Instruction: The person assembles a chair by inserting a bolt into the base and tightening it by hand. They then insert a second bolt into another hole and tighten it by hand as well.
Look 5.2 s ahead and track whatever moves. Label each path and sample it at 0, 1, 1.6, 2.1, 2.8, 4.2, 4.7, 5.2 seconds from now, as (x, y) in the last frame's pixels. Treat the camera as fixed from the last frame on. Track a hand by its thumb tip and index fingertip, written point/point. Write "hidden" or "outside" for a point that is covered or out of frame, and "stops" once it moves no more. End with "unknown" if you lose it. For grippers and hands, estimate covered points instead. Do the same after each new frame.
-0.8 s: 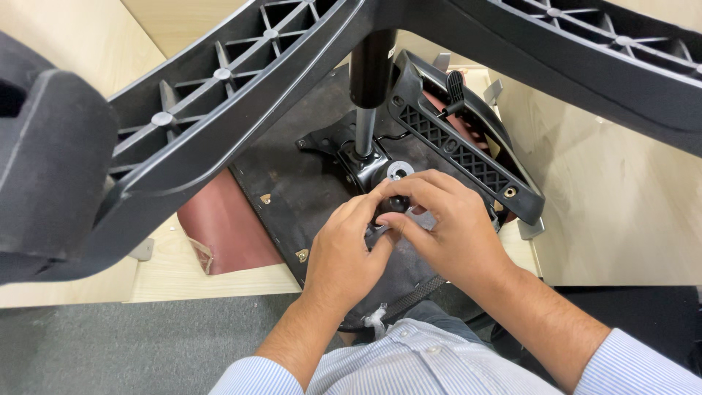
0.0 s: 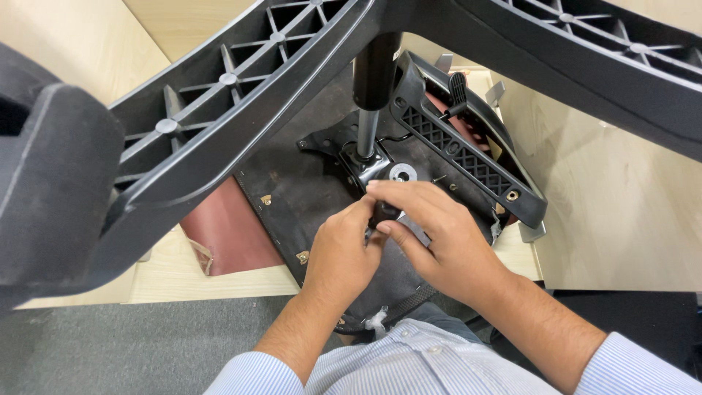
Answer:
left hand: (382, 228)/(382, 195) (377, 226)/(381, 186) (388, 221)/(382, 188) (382, 223)/(384, 172) (391, 225)/(386, 176) (386, 219)/(383, 184) (391, 217)/(384, 187) (392, 222)/(382, 195)
right hand: (384, 229)/(374, 189) (376, 225)/(379, 175) (385, 220)/(375, 182) (386, 218)/(383, 175) (382, 217)/(381, 185) (388, 216)/(381, 170) (387, 216)/(383, 177) (380, 223)/(382, 188)

